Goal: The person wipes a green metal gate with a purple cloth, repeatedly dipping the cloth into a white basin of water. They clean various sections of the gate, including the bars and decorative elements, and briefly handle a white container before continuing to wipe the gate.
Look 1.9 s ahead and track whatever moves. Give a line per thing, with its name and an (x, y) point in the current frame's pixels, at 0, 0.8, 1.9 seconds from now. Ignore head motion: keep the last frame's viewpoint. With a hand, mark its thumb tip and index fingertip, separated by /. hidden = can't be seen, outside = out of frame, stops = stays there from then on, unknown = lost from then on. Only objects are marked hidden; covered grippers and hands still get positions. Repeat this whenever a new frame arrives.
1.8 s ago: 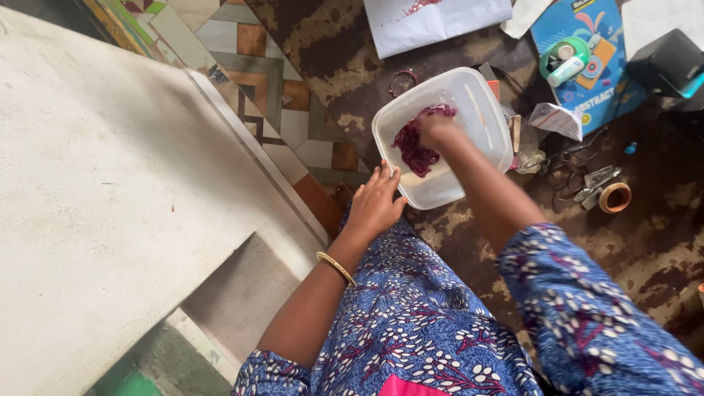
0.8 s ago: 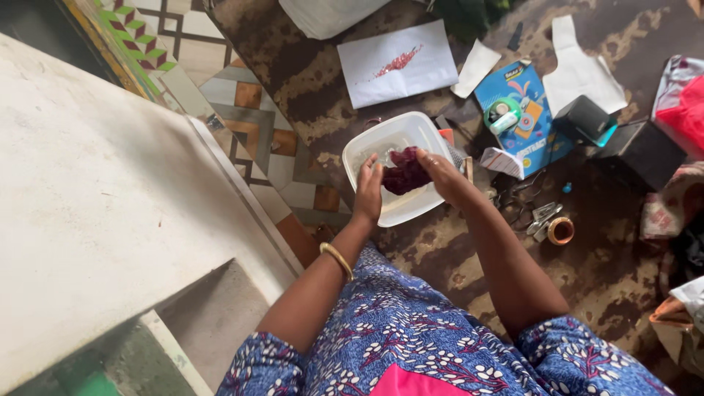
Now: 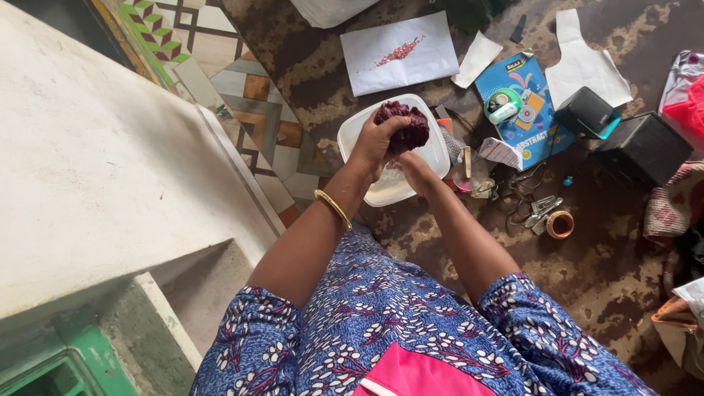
purple cloth: (403, 125) (396, 158) (391, 149)
left hand: (404, 119)/(400, 111) (392, 147)/(395, 139) (325, 162)/(318, 157)
right hand: (394, 154)/(386, 149) (402, 137)/(404, 135) (391, 131)/(393, 132)

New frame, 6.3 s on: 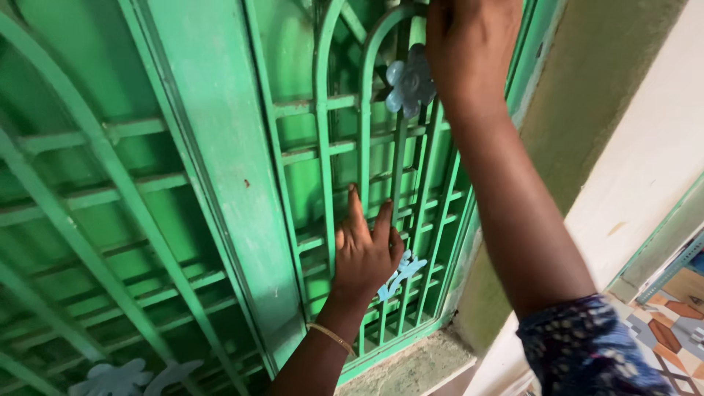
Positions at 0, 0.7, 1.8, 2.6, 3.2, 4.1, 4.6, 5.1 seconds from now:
purple cloth: hidden hidden (325, 118) (358, 94) (386, 73) (408, 81) (402, 92) hidden
left hand: (390, 229)/(384, 199) (394, 233)/(390, 202) (289, 251)/(282, 230) (245, 204)/(177, 188) (230, 200)/(153, 204) (242, 202)/(186, 206) (242, 203)/(184, 207) (237, 195)/(160, 194)
right hand: (447, 9)/outside (438, 24)/(436, 5) (355, 151)/(327, 131) unknown

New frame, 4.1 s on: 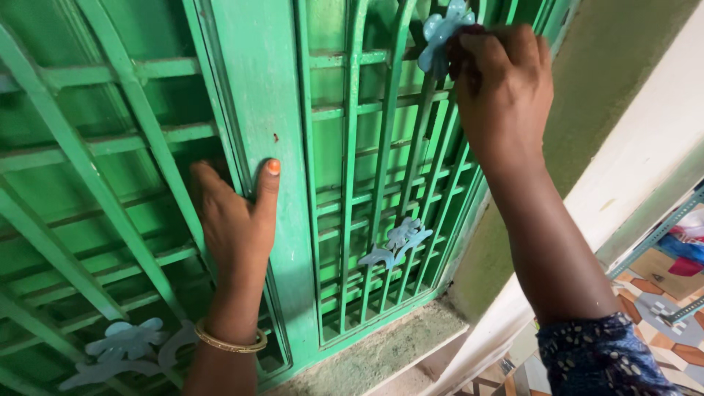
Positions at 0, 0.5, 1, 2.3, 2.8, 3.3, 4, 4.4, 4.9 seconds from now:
purple cloth: (464, 53) (459, 64) hidden hidden (443, 188) (468, 173) (505, 151) (471, 206) (480, 226)
left hand: (277, 165)/(216, 164) (277, 166)/(214, 165) (271, 157)/(191, 148) (258, 199)/(166, 162) (250, 199)/(166, 155) (249, 202)/(177, 159) (225, 181)/(205, 196) (219, 169)/(204, 202) unknown
right hand: (472, 70)/(460, 45) (461, 77)/(463, 51) (393, 93)/(379, 65) (526, 119)/(539, 117) (438, 195)/(439, 189) unknown

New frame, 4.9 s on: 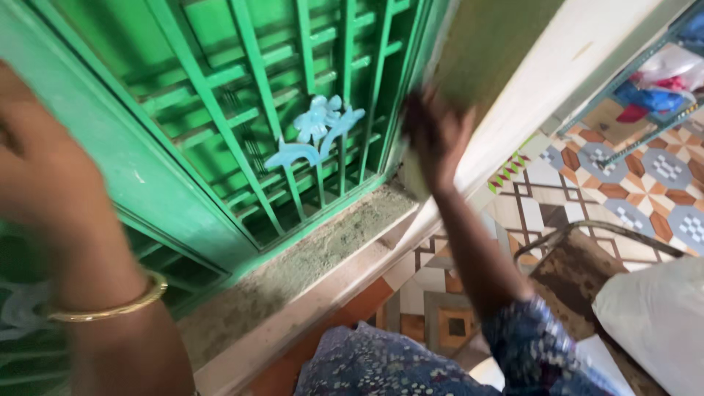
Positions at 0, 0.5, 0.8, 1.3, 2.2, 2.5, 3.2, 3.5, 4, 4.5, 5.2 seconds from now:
purple cloth: (416, 113) (411, 135) (408, 146) (345, 131) (331, 138) (340, 172) (292, 197) (268, 181) (284, 240) (326, 233) (316, 236)

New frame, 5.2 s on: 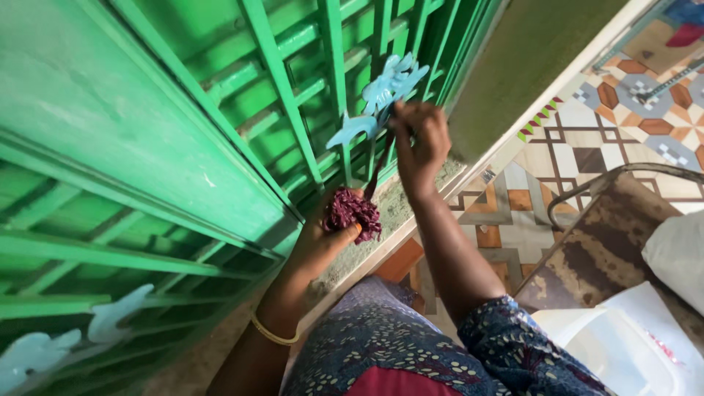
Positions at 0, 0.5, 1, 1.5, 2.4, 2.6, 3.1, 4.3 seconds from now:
purple cloth: (352, 215) (348, 214) (348, 214) (346, 213) (341, 218) (335, 225) (329, 232) (325, 232)
left hand: (359, 226)/(357, 193) (354, 226)/(353, 198) (356, 225)/(353, 193) (356, 224)/(351, 191) (350, 227)/(347, 197) (347, 231)/(344, 199) (344, 242)/(338, 204) (341, 240)/(332, 203)
right hand: (396, 106)/(403, 110) (384, 113)/(383, 107) (374, 124)/(377, 119) (374, 127)/(377, 124) (368, 146)/(373, 151) (341, 157)/(345, 163) (364, 118)/(337, 92) (351, 113)/(332, 87)

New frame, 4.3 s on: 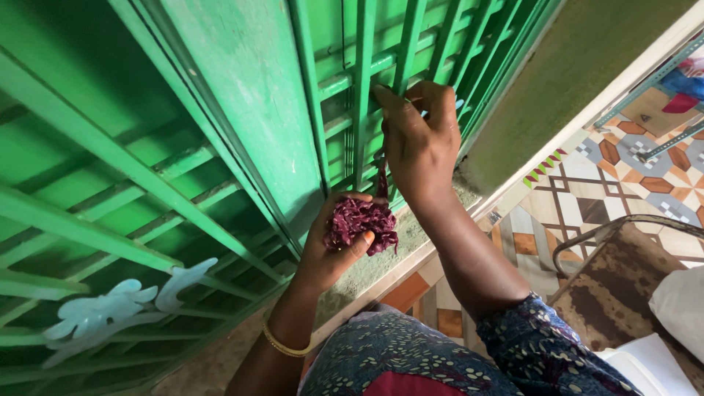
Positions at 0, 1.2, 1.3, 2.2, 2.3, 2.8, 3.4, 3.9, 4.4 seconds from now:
right hand: (392, 113)/(380, 88) (362, 149)/(346, 107) (356, 148)/(346, 105) (357, 120)/(346, 67) (369, 106)/(356, 60) (389, 143)/(394, 117) (393, 102)/(385, 89) (393, 94)/(389, 88) (425, 25)/(417, 24)

